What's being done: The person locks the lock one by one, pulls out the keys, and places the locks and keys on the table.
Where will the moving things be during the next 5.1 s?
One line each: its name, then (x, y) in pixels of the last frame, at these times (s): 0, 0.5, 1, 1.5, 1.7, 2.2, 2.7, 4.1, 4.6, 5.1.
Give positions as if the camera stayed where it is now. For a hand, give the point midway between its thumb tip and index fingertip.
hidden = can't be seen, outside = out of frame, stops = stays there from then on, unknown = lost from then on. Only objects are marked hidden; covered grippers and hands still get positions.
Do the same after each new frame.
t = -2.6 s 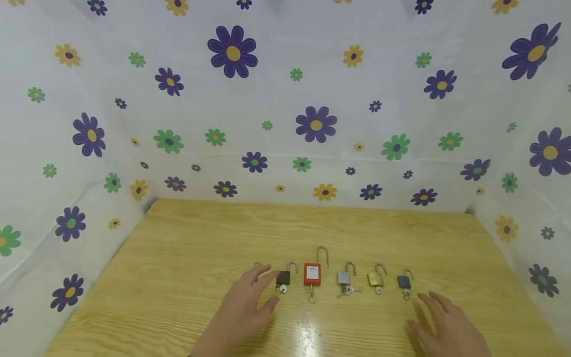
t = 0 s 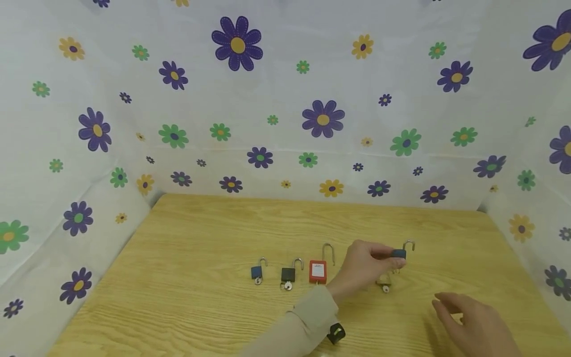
small blue padlock: (399, 255) (370, 268) (360, 280) (356, 284) (355, 284) (357, 281) (356, 282) (355, 293) stops
small silver key with ring: (398, 270) (369, 283) (358, 294) (354, 297) (354, 297) (357, 295) (357, 297) (352, 307) stops
left hand: (388, 255) (360, 263) (348, 277) (345, 280) (344, 281) (345, 277) (343, 276) (341, 284) stops
right hand: (414, 292) (399, 279) (363, 275) (346, 268) (346, 267) (345, 264) (344, 266) (342, 281) (343, 287) (341, 291)

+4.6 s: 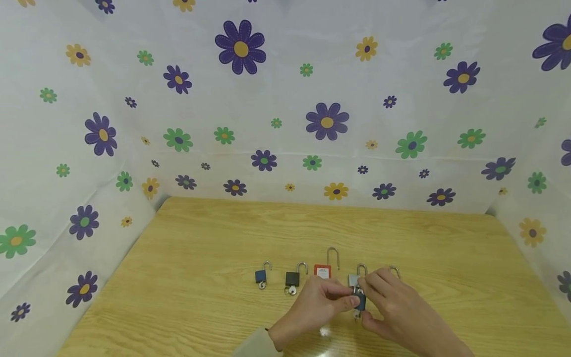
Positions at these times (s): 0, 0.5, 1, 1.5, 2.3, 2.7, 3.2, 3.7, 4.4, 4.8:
small blue padlock: (360, 300) (358, 302) (354, 295) (348, 281) (350, 287) (351, 288) (350, 284) (323, 264) (323, 267) (321, 269)
small silver key with ring: (357, 314) (357, 316) (355, 309) (352, 297) (352, 301) (353, 303) (354, 300) (383, 295) (420, 299) (418, 300)
left hand: (346, 291) (346, 292) (344, 288) (338, 277) (340, 281) (341, 282) (337, 273) (314, 257) (315, 261) (311, 262)
right hand: (348, 292) (346, 296) (343, 284) (341, 292) (337, 298) (340, 299) (340, 300) (367, 291) (407, 298) (404, 298)

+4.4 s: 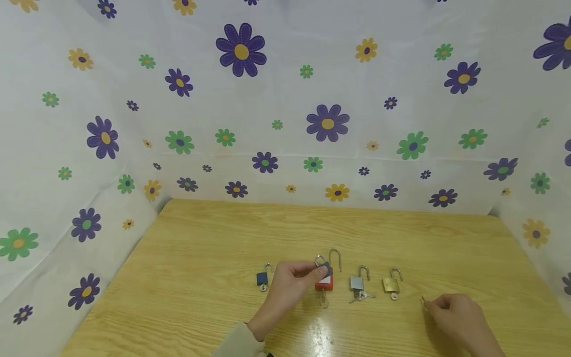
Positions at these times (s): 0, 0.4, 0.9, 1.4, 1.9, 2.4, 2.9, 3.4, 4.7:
small blue padlock: (325, 269) (322, 271) (324, 273) (330, 277) (356, 283) (391, 291) (407, 282) (413, 284) (421, 286)
left hand: (316, 262) (312, 263) (314, 266) (322, 272) (345, 278) (378, 286) (387, 283) (390, 279) (377, 272)
right hand: (410, 300) (406, 300) (408, 301) (409, 297) (418, 297) (423, 302) (427, 306) (430, 310) (431, 311)

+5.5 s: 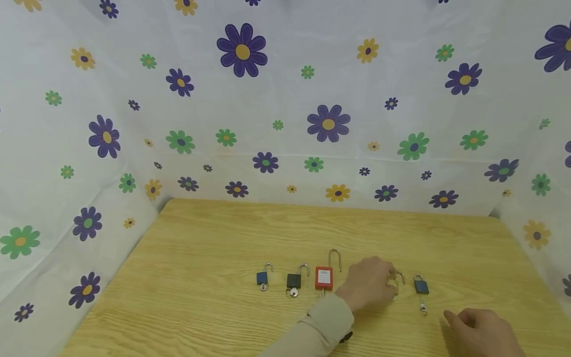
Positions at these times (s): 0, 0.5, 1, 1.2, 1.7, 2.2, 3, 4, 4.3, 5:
brass padlock: (393, 282) (392, 283) (393, 283) (387, 276) (366, 267) (356, 273) (363, 284) (358, 282) (359, 285) (360, 291)
left hand: (380, 278) (375, 286) (375, 286) (374, 279) (357, 270) (346, 271) (353, 283) (347, 279) (348, 281) (348, 290)
right hand: (430, 314) (427, 313) (425, 313) (424, 313) (409, 303) (378, 281) (353, 263) (348, 268) (348, 273) (349, 281)

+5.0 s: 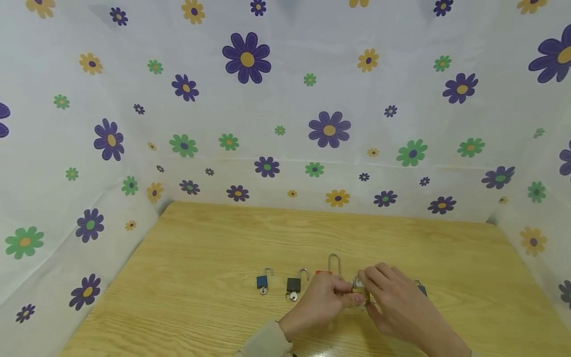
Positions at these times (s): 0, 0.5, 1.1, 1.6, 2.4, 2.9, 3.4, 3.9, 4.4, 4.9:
brass padlock: (360, 295) (360, 297) (357, 290) (356, 285) (356, 283) (353, 281) (336, 269) stops
small silver key: hidden hidden (359, 304) (358, 298) (358, 297) (357, 296) (367, 301) (388, 302) (389, 302) (389, 307)
left hand: (348, 294) (344, 297) (347, 289) (345, 279) (345, 278) (344, 274) (331, 262) (329, 266) stops
right hand: (349, 284) (350, 287) (344, 280) (350, 279) (342, 291) (344, 294) (352, 298) (373, 301) (378, 305) (377, 306)

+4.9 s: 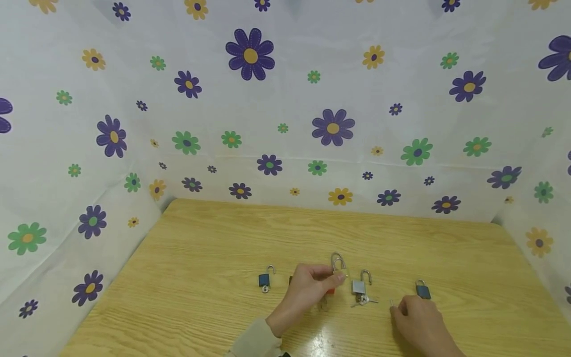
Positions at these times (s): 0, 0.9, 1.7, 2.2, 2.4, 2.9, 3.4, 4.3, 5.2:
brass padlock: (340, 273) (372, 280) (385, 286) stops
silver padlock with keys: (359, 288) hidden hidden hidden hidden hidden (361, 286) (363, 286) (354, 275)
left hand: (333, 269) (361, 276) (365, 282) (370, 280) (369, 280) (364, 274) (346, 277) stops
right hand: (380, 306) (397, 306) (406, 308) (410, 308) (410, 309) (409, 308) (406, 308) stops

